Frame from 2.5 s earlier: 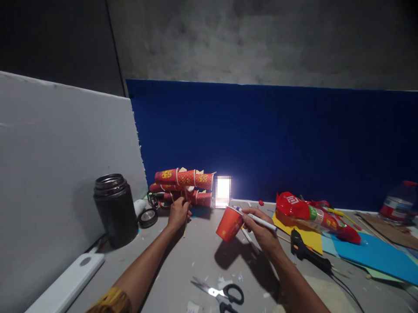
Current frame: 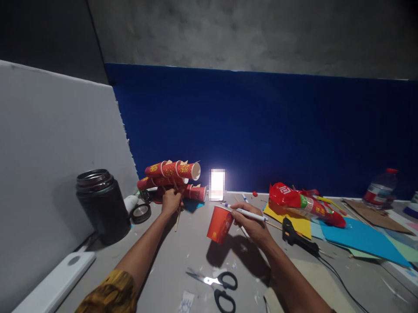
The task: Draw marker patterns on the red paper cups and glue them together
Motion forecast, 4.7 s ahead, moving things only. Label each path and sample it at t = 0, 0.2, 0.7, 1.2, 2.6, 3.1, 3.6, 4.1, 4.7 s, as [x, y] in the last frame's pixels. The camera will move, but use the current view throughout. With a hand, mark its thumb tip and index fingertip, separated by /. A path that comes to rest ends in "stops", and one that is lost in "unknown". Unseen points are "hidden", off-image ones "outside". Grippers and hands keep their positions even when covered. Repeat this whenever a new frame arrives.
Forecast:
red paper cup: [219, 224] [220, 225] [219, 225] [218, 224] [211, 236] [205, 232] [205, 233] stops
white marker with blue tip: [248, 214] [248, 214] [247, 214] [246, 213] [239, 218] [240, 216] [238, 216] stops
tube of joined red cups with long stick: [173, 170] [173, 168] [171, 176] [171, 178] [173, 204] stops
left hand: [183, 190]/[182, 196] [181, 188]/[182, 196] [178, 199]/[176, 209] [175, 203]/[174, 208] [205, 224]/[220, 237] [199, 222]/[213, 226] [199, 222]/[214, 228] stops
right hand: [231, 211]/[230, 210] [231, 211]/[230, 210] [230, 213]/[229, 211] [231, 212]/[230, 211] [226, 214]/[224, 209] [225, 217]/[225, 217] [225, 215]/[225, 218] [223, 217]/[225, 222] [224, 217]/[225, 222]

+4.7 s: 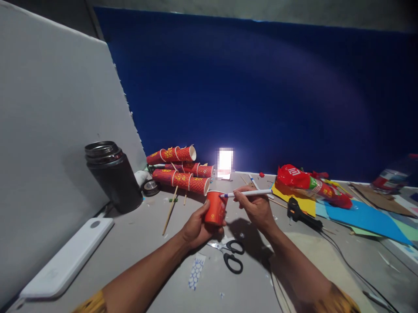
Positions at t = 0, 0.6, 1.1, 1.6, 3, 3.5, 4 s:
right hand: [235, 192]/[235, 198] [237, 192]/[235, 195] [234, 194]/[235, 200] [241, 188]/[240, 194] [235, 193]/[237, 196] [237, 192]/[239, 197] [230, 201]/[232, 204]

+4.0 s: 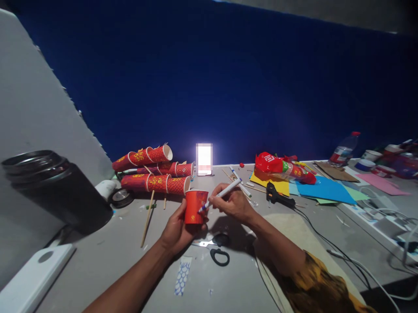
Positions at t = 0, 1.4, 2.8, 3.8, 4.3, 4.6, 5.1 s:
white marker with blue tip: [221, 194] [216, 203] [225, 187] [226, 189] [228, 187] [228, 185] [219, 199]
right hand: [208, 199]/[212, 202] [203, 208]/[208, 210] [214, 188]/[217, 191] [212, 191]/[216, 195] [213, 189]/[216, 193] [214, 189]/[217, 193] [205, 204]/[210, 207]

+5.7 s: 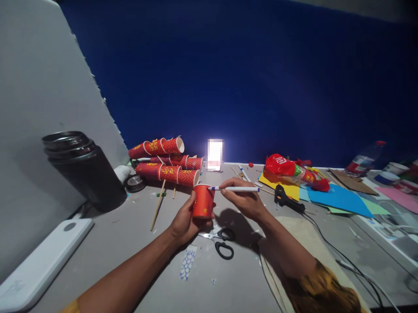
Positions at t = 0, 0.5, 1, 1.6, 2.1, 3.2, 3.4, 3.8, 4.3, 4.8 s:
white marker with blue tip: [235, 189] [234, 193] [236, 190] [237, 187] [231, 195] [232, 187] [238, 184] [229, 196] [232, 191] [230, 195]
right hand: [222, 192]/[220, 193] [223, 198]/[220, 199] [224, 196]/[222, 197] [224, 190]/[222, 192] [220, 201]/[219, 202] [219, 187]/[220, 190] [222, 185]/[223, 189] [215, 197]/[219, 203] [218, 192]/[220, 199] [217, 196]/[220, 202]

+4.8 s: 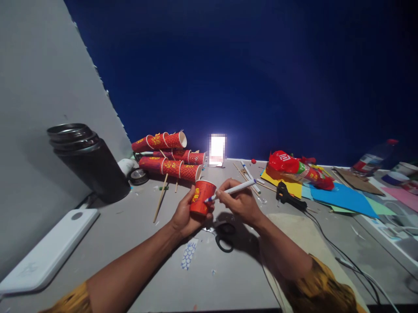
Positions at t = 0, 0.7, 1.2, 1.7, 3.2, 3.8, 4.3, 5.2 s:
white marker with blue tip: [231, 190] [228, 194] [227, 194] [227, 194] [229, 192] [237, 188] [241, 184] [232, 193]
right hand: [218, 191]/[221, 197] [216, 194]/[219, 199] [214, 195]/[218, 201] [213, 197]/[217, 204] [215, 196]/[218, 201] [220, 192]/[224, 198] [227, 184]/[230, 190] [216, 195]/[219, 201]

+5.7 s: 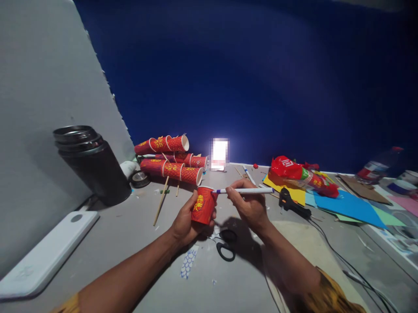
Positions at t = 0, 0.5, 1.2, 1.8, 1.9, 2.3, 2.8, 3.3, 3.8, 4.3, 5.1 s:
white marker with blue tip: [244, 190] [232, 200] [242, 190] [233, 197] [236, 193] [232, 198] [227, 205] [228, 204] [246, 187] [246, 193] [246, 186]
left hand: [197, 191]/[214, 198] [197, 191]/[212, 198] [197, 191]/[215, 198] [194, 190]/[212, 197] [194, 190]/[212, 196] [194, 190]/[211, 196] [195, 190]/[211, 197] [198, 190]/[207, 194] [197, 191]/[210, 197] [205, 198]/[211, 197] [203, 198]/[212, 199]
right hand: [228, 189]/[229, 195] [216, 203]/[223, 209] [227, 188]/[230, 194] [218, 200]/[223, 204] [219, 198]/[223, 203] [217, 203]/[220, 207] [213, 207]/[218, 212] [212, 207]/[218, 212] [228, 188]/[231, 194] [228, 190]/[229, 195] [231, 186]/[233, 193]

